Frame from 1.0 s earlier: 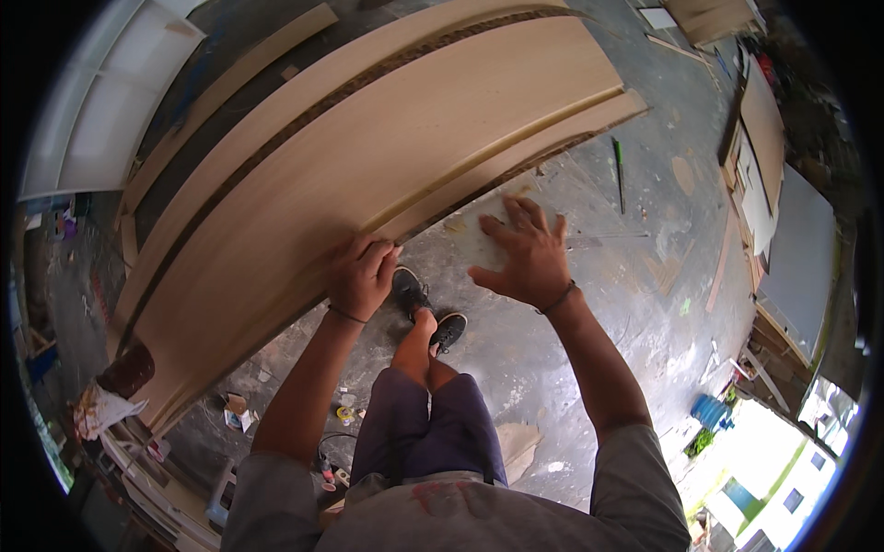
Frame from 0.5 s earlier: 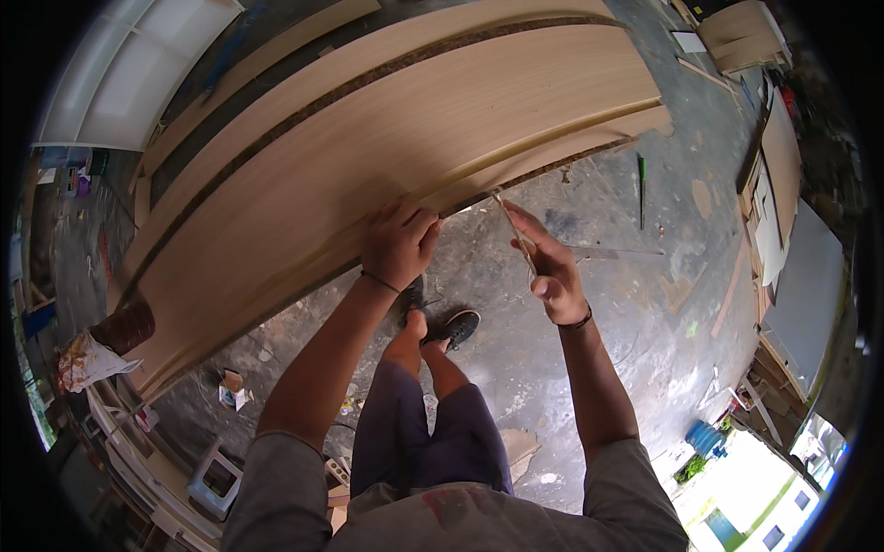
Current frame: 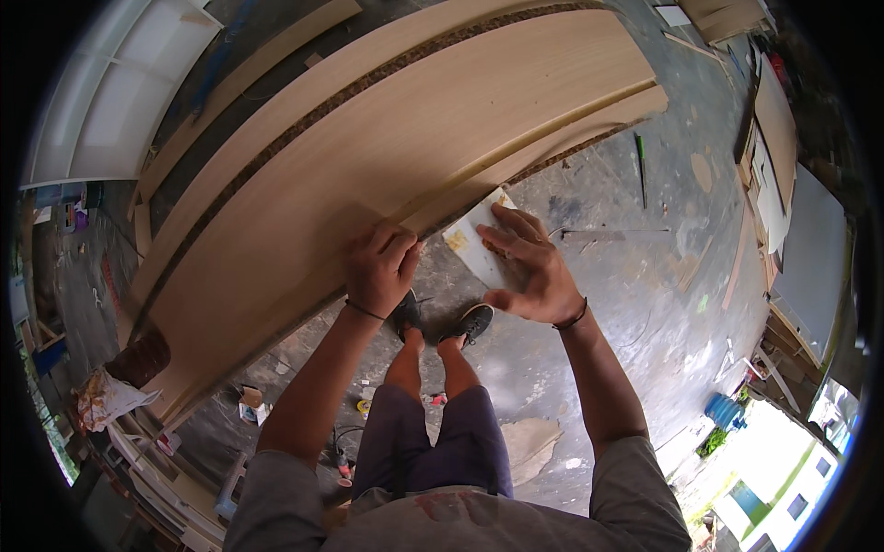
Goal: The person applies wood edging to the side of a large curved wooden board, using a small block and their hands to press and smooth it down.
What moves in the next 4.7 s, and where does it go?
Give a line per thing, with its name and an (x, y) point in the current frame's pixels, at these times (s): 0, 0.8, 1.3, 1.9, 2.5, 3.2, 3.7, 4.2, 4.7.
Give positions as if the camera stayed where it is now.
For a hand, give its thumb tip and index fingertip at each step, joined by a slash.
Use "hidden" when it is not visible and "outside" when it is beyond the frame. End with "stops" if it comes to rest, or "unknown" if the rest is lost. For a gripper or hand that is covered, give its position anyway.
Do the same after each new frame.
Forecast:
white glue-stained spreader plate: (486, 241) (494, 237) (493, 229) (616, 226) (638, 155) (641, 135) (650, 143) (658, 180) (466, 283)
long thin wood edging strip: (428, 232) (429, 235) (430, 235) (429, 233) (406, 244) (409, 246) (417, 241) (437, 227) (428, 230)
left hand: (416, 246)/(412, 240) (414, 248)/(412, 244) (417, 248)/(414, 246) (414, 246)/(413, 243) (394, 256)/(389, 253) (396, 258)/(393, 255) (406, 254)/(402, 253) (424, 239)/(420, 240) (421, 245)/(417, 238)
right hand: (487, 302)/(483, 230) (480, 288)/(486, 232) (478, 281)/(482, 224) (679, 248)/(624, 197) (695, 182)/(641, 128) (692, 151)/(643, 114) (701, 157)/(654, 120) (706, 199)/(663, 153) (480, 312)/(454, 214)

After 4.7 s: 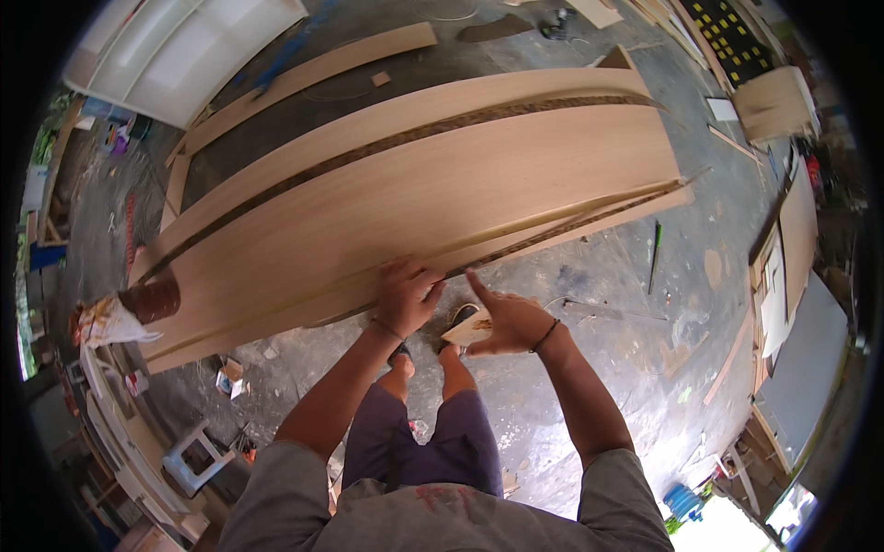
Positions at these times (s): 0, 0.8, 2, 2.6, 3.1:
long thin wood edging strip: (450, 275) (361, 302) (328, 311) (357, 291) (399, 263)
left hand: (440, 285)/(439, 278) (303, 318)/(305, 310) (181, 343)/(185, 340) (191, 340)/(196, 342) (193, 342)/(198, 342)
right hand: (474, 356)/(476, 267) (486, 317)/(515, 239) (465, 305)/(515, 252) (470, 310)/(522, 259) (436, 352)/(504, 321)

